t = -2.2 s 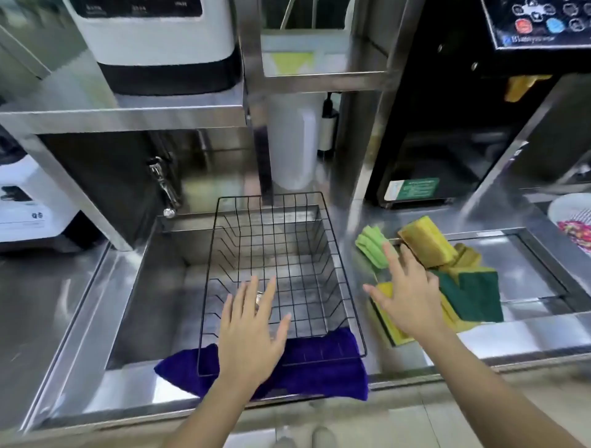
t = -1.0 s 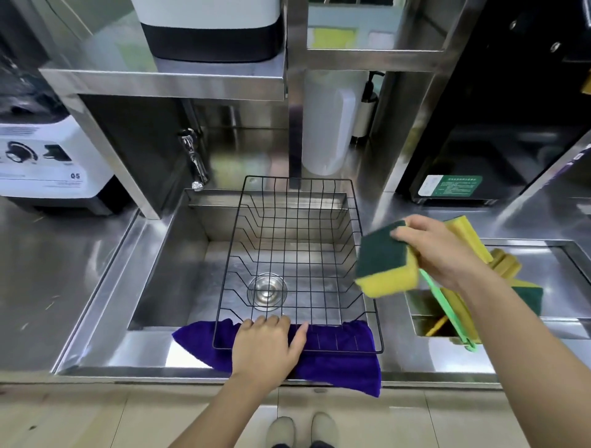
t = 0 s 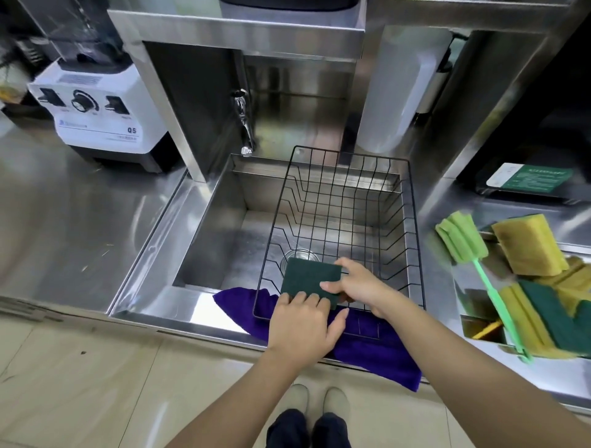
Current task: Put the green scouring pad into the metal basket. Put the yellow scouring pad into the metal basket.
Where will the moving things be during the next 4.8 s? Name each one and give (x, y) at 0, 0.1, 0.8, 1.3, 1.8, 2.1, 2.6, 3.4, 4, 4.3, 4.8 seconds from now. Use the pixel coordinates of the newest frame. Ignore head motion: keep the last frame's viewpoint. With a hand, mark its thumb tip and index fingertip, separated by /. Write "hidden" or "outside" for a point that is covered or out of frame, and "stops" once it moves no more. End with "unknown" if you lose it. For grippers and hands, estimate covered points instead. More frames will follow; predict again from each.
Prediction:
green and yellow scouring sponge: (540, 319) (540, 319) (540, 319) (540, 305) (520, 246) (405, 216) (322, 234) (314, 247) stops
left hand: (340, 306)/(316, 317) (339, 305)/(318, 314) (400, 326)/(370, 323) (418, 330)/(380, 327) (407, 321)/(380, 308) (359, 310)/(329, 309) (339, 303)/(313, 308) (335, 304)/(314, 309) (367, 323)/(336, 321) (418, 343)/(381, 334) (441, 336)/(409, 317)
right hand: (319, 283)/(323, 270) (319, 286)/(322, 275) (405, 244)/(398, 239) (519, 300)/(567, 303) (496, 246)/(540, 240) (391, 223)/(426, 200) (319, 257)/(332, 216) (316, 253)/(315, 229) (385, 239)/(392, 220) (485, 252)/(492, 237) (545, 316)/outside

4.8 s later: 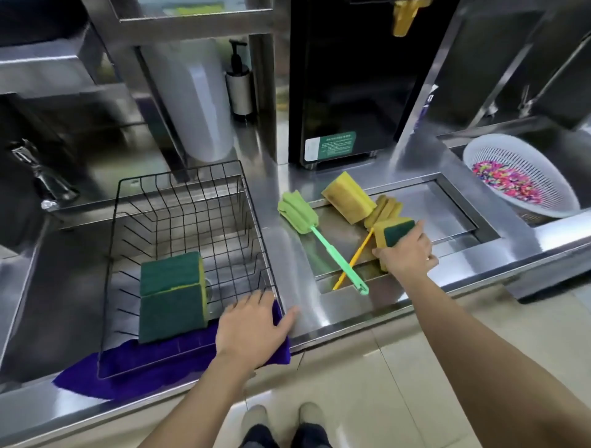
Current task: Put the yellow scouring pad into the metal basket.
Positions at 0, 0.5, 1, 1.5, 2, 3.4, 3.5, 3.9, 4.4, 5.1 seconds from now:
green and yellow scouring sponge: (394, 239) (342, 193) (223, 191) (171, 225) (168, 243) stops
yellow sponge with green backing: (349, 198) (349, 198) (349, 198) (349, 198) (349, 198) (336, 200) (329, 191) (279, 180) (214, 193) (165, 215)
left hand: (295, 304)/(274, 299) (277, 296)/(255, 309) (231, 300)/(211, 310) (231, 302)/(214, 317) (232, 303)/(215, 320) (286, 293)/(260, 303) (286, 292)/(260, 304) (285, 294)/(260, 303) (239, 301)/(221, 316) (239, 302)/(226, 311)
right hand: (374, 249)/(419, 223) (329, 205)/(360, 169) (216, 207)/(229, 165) (167, 244)/(176, 207) (164, 249)/(168, 225) (330, 214)/(348, 194) (321, 208)/(343, 190) (264, 201)/(295, 181) (214, 213)/(229, 190) (172, 224)/(174, 211)

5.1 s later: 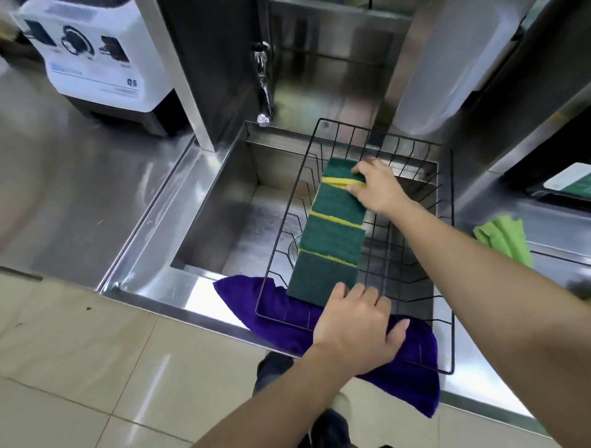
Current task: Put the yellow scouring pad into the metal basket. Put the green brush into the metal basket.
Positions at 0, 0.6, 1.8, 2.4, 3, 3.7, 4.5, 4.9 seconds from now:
green sponge brush: (516, 263) (516, 263) (516, 263) (532, 279) (462, 203) (372, 239) stops
yellow sponge brush with orange handle: outside outside outside outside outside outside outside (584, 333)
left hand: (404, 318)/(373, 311) (398, 314)/(372, 315) (454, 345)/(408, 329) (447, 340)/(411, 330) (438, 344)/(406, 329) (440, 347)/(405, 327) (466, 357)/(421, 329) (468, 360)/(421, 330)
right hand: (347, 187)/(352, 173) (376, 203)/(361, 177) (501, 205)/(517, 198) (518, 263)/(525, 253) (466, 196)/(500, 181) (362, 252)/(379, 223) (523, 247)/(518, 244) (573, 317)/outside

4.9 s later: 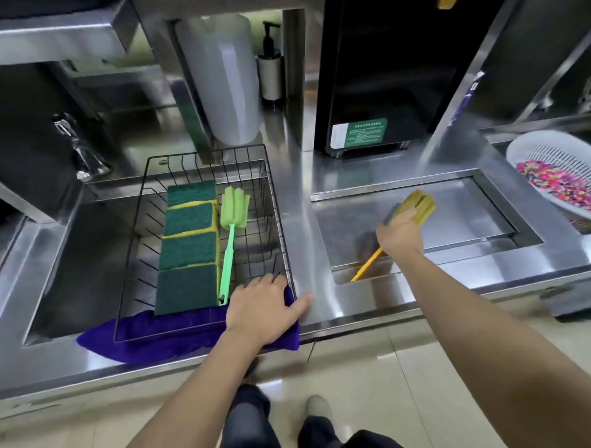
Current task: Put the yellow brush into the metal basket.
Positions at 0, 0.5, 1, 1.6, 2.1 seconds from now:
yellow sponge brush with orange handle: (395, 236) (371, 193) (264, 181) (248, 225) (246, 222)
right hand: (384, 228)/(404, 217) (362, 200)/(377, 187) (256, 195)/(269, 173) (259, 239)/(254, 223) (253, 237)/(250, 233)

